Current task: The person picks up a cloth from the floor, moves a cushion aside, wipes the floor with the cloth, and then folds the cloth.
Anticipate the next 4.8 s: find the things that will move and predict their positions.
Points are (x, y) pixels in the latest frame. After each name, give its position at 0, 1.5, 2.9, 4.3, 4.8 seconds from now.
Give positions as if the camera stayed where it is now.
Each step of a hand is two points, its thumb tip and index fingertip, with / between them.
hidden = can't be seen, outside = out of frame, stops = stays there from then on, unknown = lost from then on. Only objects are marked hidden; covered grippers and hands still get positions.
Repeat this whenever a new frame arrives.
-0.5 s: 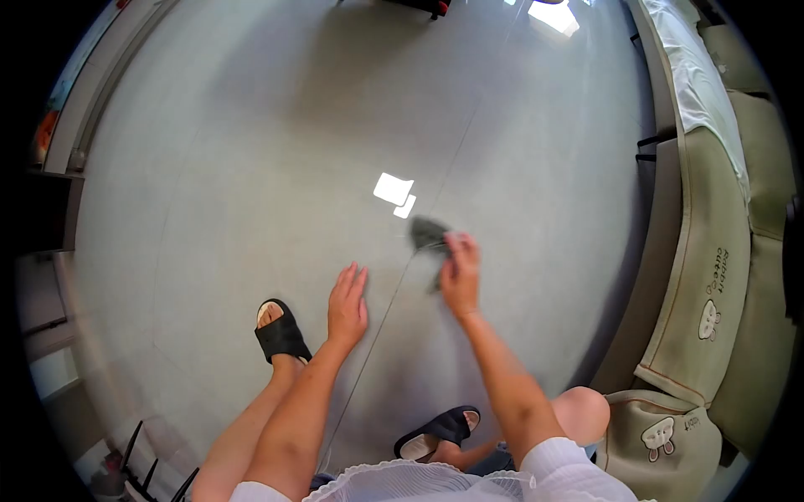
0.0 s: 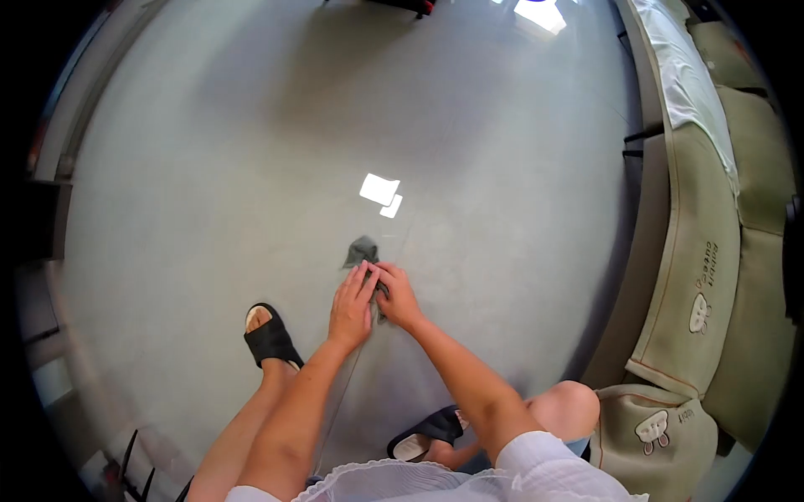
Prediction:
gray cloth: (366, 257) (322, 207) (336, 300) (326, 323) (327, 244)
left hand: (368, 302)/(377, 273) (270, 243)/(275, 223) (332, 321)/(318, 301) (316, 339)/(321, 317) (312, 257)/(317, 240)
right hand: (387, 291)/(375, 264) (370, 190)/(363, 182) (360, 323)/(358, 290) (352, 337)/(341, 321) (348, 242)/(337, 237)

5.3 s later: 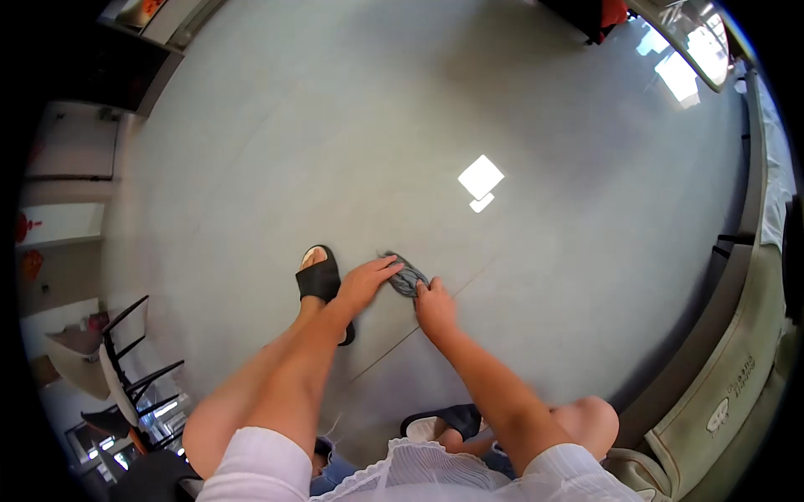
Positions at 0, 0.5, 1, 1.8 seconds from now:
gray cloth: (406, 277) (380, 294) (358, 254) (376, 303)
left hand: (384, 277)/(404, 266) (377, 295)/(381, 273) (355, 261)/(354, 240) (370, 307)/(370, 291)
right hand: (419, 296)/(421, 282) (376, 321)/(374, 301) (408, 278)/(401, 252) (382, 309)/(386, 296)

